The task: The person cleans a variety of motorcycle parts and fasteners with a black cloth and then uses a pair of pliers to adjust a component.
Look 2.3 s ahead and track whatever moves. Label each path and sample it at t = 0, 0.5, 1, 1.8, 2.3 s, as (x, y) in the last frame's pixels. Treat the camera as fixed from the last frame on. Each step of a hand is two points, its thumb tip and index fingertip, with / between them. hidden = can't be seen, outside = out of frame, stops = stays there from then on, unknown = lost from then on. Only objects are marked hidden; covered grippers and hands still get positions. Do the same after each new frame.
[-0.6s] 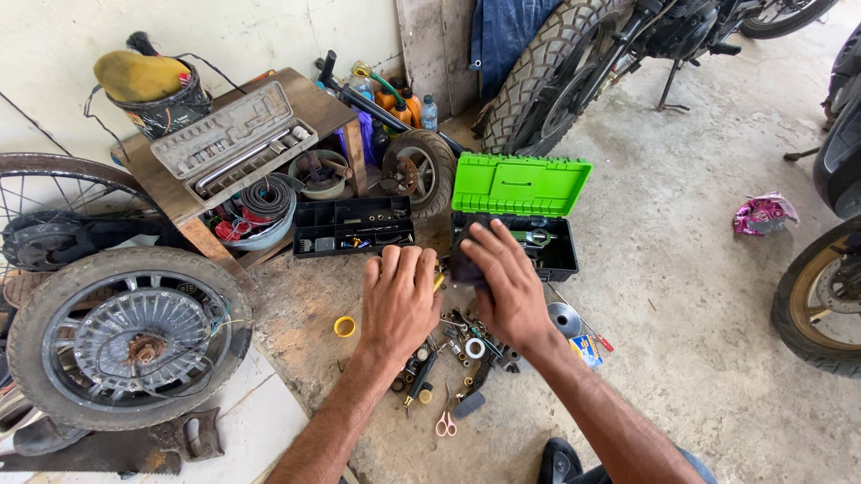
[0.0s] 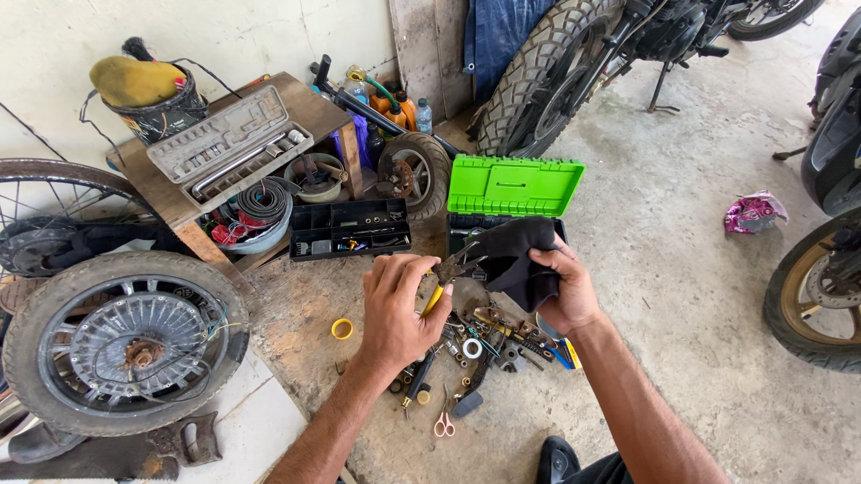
black cloth: (518, 258) (510, 278) (512, 279) (526, 260) (457, 265)
yellow-handled pliers: (443, 281) (443, 290) (455, 302) (462, 291) (438, 276)
left hand: (448, 290)/(436, 261) (446, 298)/(441, 268) (460, 311)/(463, 298) (454, 292)/(482, 297) (424, 247)/(450, 239)
right hand: (536, 251)/(524, 231) (516, 279)/(510, 256) (524, 276)/(517, 249) (546, 256)/(530, 226) (446, 274)/(452, 230)

